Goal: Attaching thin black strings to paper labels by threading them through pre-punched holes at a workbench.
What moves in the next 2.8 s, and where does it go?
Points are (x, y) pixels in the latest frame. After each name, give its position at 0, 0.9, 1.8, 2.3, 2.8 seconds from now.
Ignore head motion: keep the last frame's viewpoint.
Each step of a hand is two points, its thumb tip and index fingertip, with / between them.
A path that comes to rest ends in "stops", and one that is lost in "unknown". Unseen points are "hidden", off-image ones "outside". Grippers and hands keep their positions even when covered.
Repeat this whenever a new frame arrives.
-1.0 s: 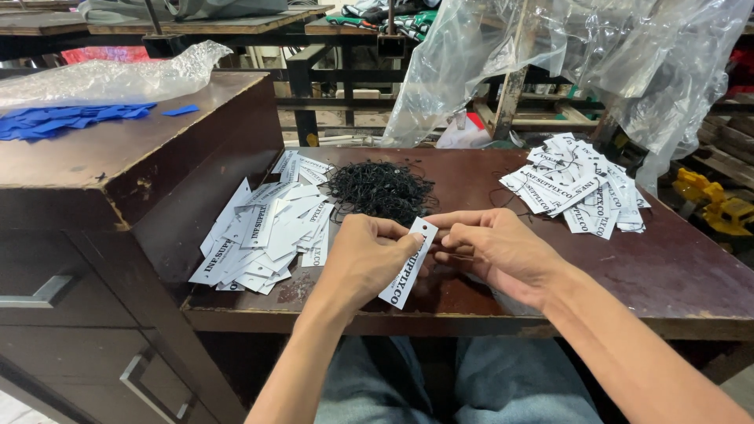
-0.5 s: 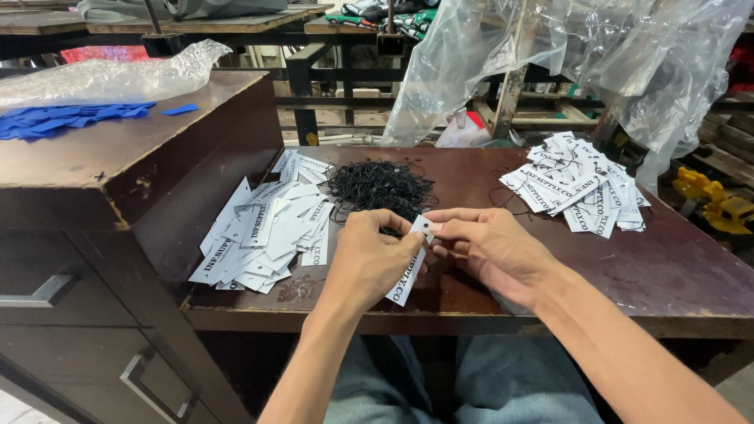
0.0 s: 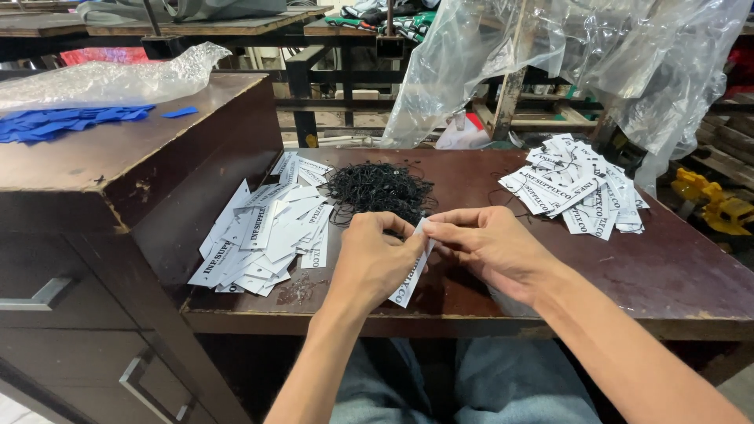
white printed paper label: (411, 264) (404, 268) (440, 293) (445, 288) (415, 273)
thin black string: (429, 231) (423, 224) (412, 235) (417, 233) (391, 226)
left hand: (423, 243)/(422, 245) (423, 213)/(423, 210) (388, 206)/(373, 199) (391, 213)/(381, 203) (382, 226)/(375, 214)
right hand: (426, 231)/(422, 224) (425, 229)/(414, 223) (437, 248)/(423, 247) (442, 244)/(427, 242) (399, 233)/(394, 241)

